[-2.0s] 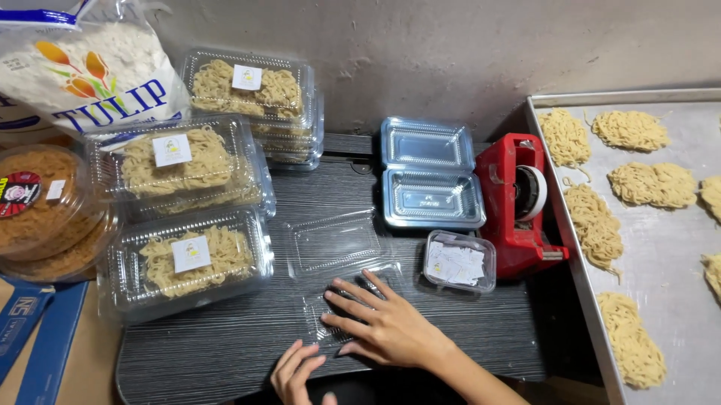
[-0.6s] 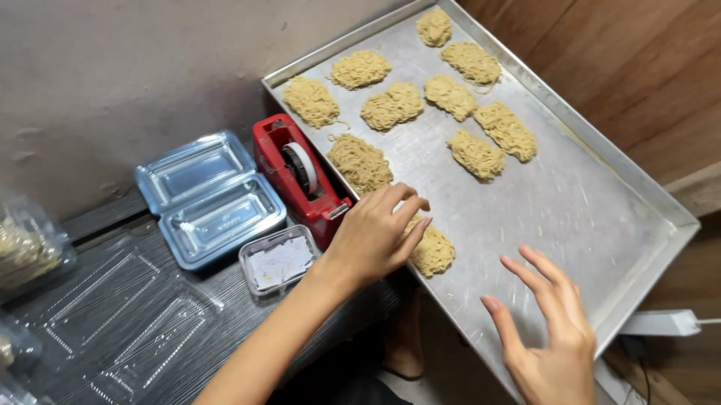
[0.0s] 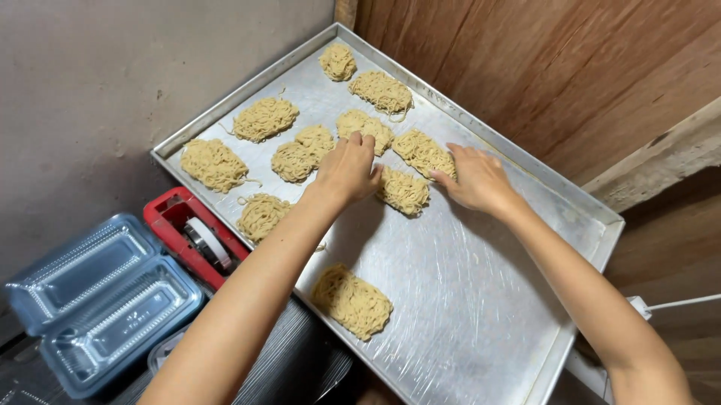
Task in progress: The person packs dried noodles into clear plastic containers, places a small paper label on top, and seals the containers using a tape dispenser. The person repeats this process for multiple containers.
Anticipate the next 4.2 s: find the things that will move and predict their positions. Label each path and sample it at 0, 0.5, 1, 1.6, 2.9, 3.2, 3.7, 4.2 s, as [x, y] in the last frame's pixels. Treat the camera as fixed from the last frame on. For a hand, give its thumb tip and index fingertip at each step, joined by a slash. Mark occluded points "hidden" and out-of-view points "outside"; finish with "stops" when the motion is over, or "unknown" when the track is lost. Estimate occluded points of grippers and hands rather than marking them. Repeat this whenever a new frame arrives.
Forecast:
clear plastic clamshell container: [17, 395] [17, 395] [17, 395] [17, 395] [17, 395] outside outside outside
dried noodle nest: [425, 154] [422, 149] [418, 161] outside outside outside outside outside
left hand: [381, 169]/[370, 152] [344, 181]/[337, 157] [345, 201]/[342, 158] outside outside outside outside outside
right hand: [434, 176]/[447, 147] [415, 175]/[433, 140] [422, 175]/[418, 124] outside outside outside outside outside

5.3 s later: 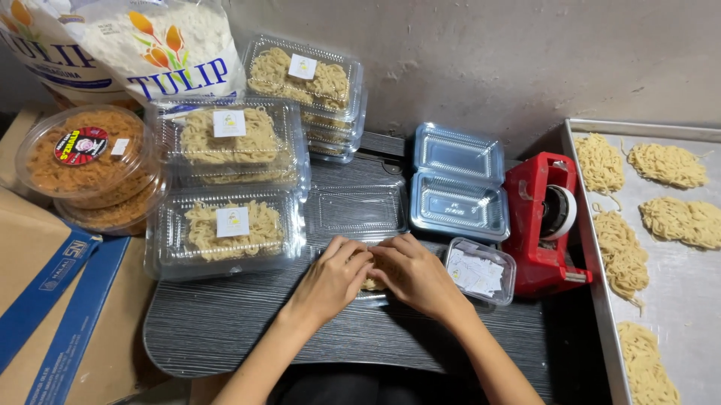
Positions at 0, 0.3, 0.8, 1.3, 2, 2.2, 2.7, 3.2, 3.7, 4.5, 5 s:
dried noodle nest: [373, 273] [378, 270] [374, 265] [378, 265] [375, 263] [378, 263] [376, 264] [356, 266] [353, 266] [352, 267] [357, 263]
left hand: [368, 265]/[369, 260] [364, 269]/[361, 269] [366, 271]/[359, 275] [372, 292]/[370, 280] [373, 287]/[363, 285] [374, 286]/[368, 284] [367, 275]/[361, 275] [346, 270]/[350, 270] [339, 269]/[348, 268] [342, 276]/[349, 275] [332, 270]/[341, 270]
right hand: [372, 270]/[371, 256] [372, 274]/[373, 258] [357, 290]/[369, 264] [385, 277]/[388, 265] [386, 268]/[387, 263] [391, 258]/[392, 259] [384, 277]/[387, 269] [360, 281]/[353, 267] [350, 280]/[357, 272] [354, 278]/[345, 272] [345, 307]/[341, 285]

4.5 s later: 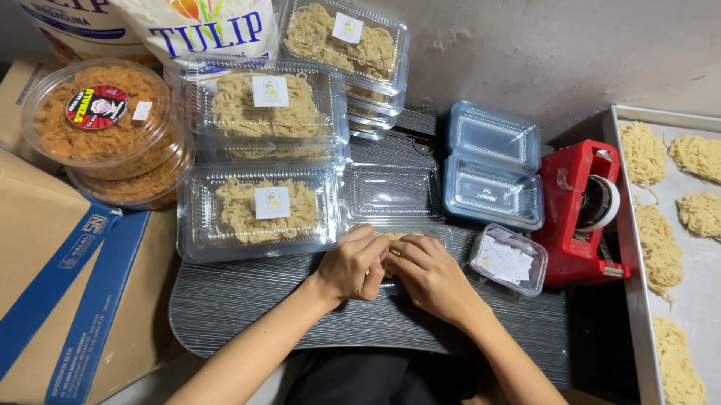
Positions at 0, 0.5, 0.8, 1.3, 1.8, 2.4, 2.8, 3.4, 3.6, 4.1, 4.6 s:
dried noodle nest: [391, 253] [401, 251] [397, 256] [400, 257] [408, 256] [405, 256] [403, 256] [404, 253] [406, 252] [412, 251] [415, 249]
left hand: [378, 262]/[384, 260] [378, 259]/[379, 256] [377, 254]/[380, 252] [381, 254]/[385, 255] [387, 269]/[384, 268] [383, 264]/[383, 265] [384, 262]/[386, 261] [386, 259]/[393, 253] [388, 259]/[390, 257] [407, 278]/[415, 259] [408, 278]/[411, 263]
right hand: [392, 265]/[384, 259] [385, 295]/[378, 272] [397, 270]/[393, 258] [423, 268]/[411, 251] [422, 283]/[412, 262] [418, 270]/[413, 253] [407, 273]/[412, 253] [408, 275]/[409, 252] [410, 274]/[412, 254] [428, 258]/[420, 248] [432, 254]/[432, 253]

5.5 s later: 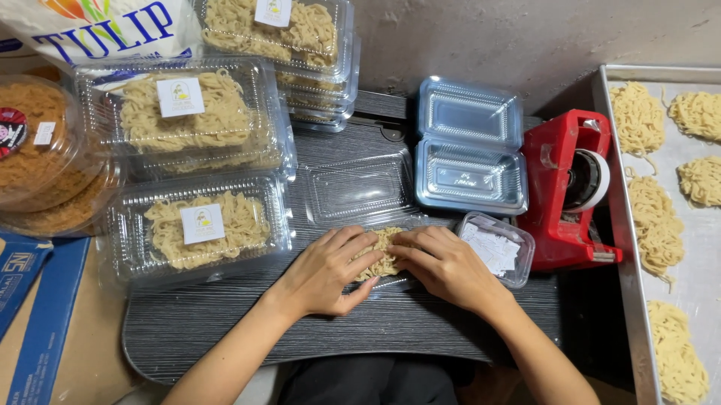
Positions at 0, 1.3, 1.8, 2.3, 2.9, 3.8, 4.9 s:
left hand: [377, 280]/[380, 258] [367, 280]/[360, 273] [368, 282]/[368, 266] [363, 273]/[354, 271] [353, 271]/[355, 266] [356, 263]/[367, 257] [363, 258]/[366, 241]
right hand: [397, 259]/[392, 255] [386, 274]/[390, 258] [387, 274]/[392, 258] [389, 276]/[390, 262] [372, 275]/[366, 262] [382, 253]/[382, 251] [398, 263]/[394, 246]

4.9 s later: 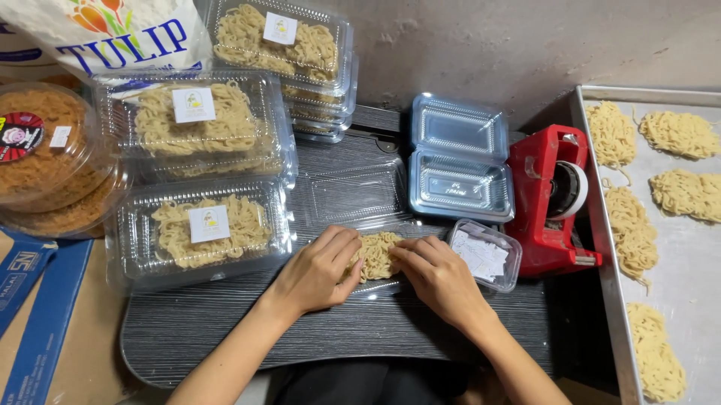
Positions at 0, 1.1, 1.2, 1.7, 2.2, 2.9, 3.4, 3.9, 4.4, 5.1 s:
clear plastic clamshell container: [360, 225] [364, 291] [370, 293] [370, 266] [375, 241] [381, 242] [389, 235] stops
dried noodle nest: [376, 255] [357, 291] [359, 289] [369, 261] [372, 240] stops
small white paper label: hidden hidden hidden hidden hidden [489, 254] [568, 271] [660, 290] [658, 276] [655, 268]
left hand: [360, 260]/[363, 244] [394, 276]/[408, 258] [401, 313]/[414, 293] [407, 312]/[412, 263] [411, 287]/[413, 240] [399, 290]/[400, 270] [537, 289]/[545, 283] [582, 245]/[570, 248] [588, 243]/[577, 248] [590, 243]/[579, 247]
right hand: [393, 265]/[390, 248] [394, 323]/[400, 317] [401, 326]/[430, 335] [413, 310]/[448, 292] [470, 261]/[471, 248] [483, 253]/[490, 248] [676, 298]/[692, 284] [610, 273]/[618, 263] [597, 259]/[611, 252] [603, 259]/[599, 262]

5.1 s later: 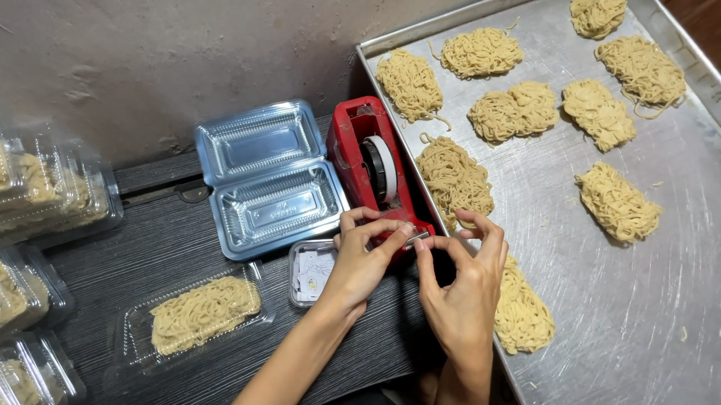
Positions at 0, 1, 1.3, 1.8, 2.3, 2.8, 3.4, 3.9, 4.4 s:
small white paper label: [469, 233] [465, 237] [463, 236] [461, 237] [477, 239] [482, 240] [454, 248] hidden hidden
left hand: [411, 226]/[412, 229] [414, 233]/[413, 239] [414, 233]/[411, 238] [414, 234]/[412, 238] [417, 235]/[416, 236] [416, 236]/[416, 239] [418, 248]/[379, 211] [293, 378]/[292, 373] outside
right hand: [417, 244]/[419, 247] [418, 253]/[420, 254] [417, 254]/[418, 254] [418, 252]/[420, 253] [425, 251]/[428, 254] [430, 246]/[437, 250] [438, 265]/[435, 261] [331, 357]/[324, 356] outside/[225, 403]

